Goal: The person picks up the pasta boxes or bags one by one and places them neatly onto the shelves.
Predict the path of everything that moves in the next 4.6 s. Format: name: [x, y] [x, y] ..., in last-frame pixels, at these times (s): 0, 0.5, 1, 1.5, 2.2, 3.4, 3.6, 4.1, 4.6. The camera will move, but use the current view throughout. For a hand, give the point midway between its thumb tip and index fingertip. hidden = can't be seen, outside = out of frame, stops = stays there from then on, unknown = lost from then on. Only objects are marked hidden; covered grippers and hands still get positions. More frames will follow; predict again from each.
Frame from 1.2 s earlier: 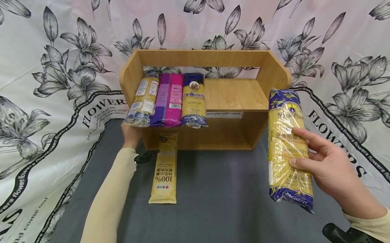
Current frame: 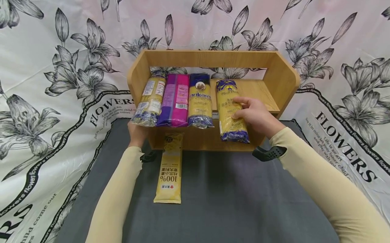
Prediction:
yellow spaghetti bag with blue patterned ends: [231, 111] [224, 101] stops
right hand: [235, 107] [229, 97] [227, 97] [232, 99] [243, 128] [183, 163] [178, 164] [172, 165] [172, 165]

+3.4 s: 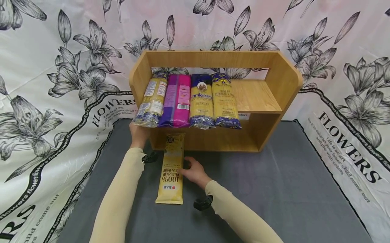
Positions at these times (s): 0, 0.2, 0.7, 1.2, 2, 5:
right hand: [185, 163] [180, 164] [173, 166] [173, 165] [178, 173] unknown

